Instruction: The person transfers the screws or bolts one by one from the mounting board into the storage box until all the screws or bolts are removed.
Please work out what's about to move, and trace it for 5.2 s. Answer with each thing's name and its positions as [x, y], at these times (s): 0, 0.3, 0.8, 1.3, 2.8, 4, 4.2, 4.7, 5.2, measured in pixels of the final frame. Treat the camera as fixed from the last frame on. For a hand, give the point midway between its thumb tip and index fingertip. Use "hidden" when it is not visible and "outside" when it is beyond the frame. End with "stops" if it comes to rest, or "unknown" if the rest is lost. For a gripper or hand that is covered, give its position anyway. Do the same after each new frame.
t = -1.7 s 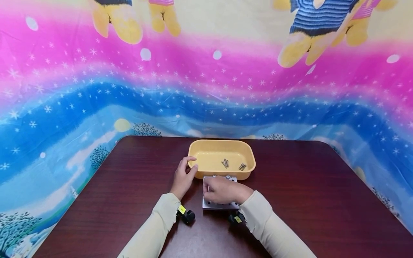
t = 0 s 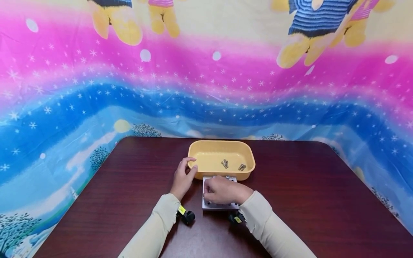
small metal screw: [208, 190] [208, 189] [208, 189] [208, 189] [223, 163] [228, 162] [229, 164] stops
right hand: [208, 197] [208, 197] [208, 195] [208, 194] [227, 162] [234, 161] stops

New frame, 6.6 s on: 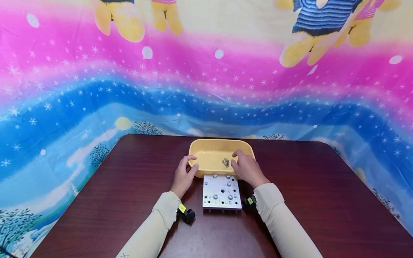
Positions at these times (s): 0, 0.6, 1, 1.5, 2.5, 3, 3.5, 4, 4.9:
right hand: [234, 159] [234, 159] [235, 154] [223, 163] [209, 183] stops

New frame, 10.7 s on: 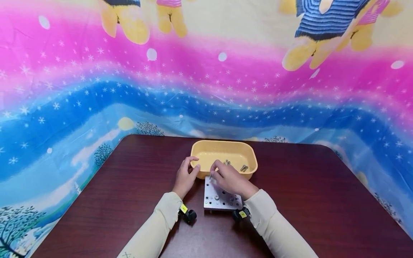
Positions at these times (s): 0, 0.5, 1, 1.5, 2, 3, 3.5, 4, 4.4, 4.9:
small metal screw: [210, 178] [219, 168] [229, 161] [231, 162] [234, 162] [235, 166] [233, 168] [230, 164] stops
right hand: [213, 174] [222, 165] [232, 158] [236, 158] [238, 159] stops

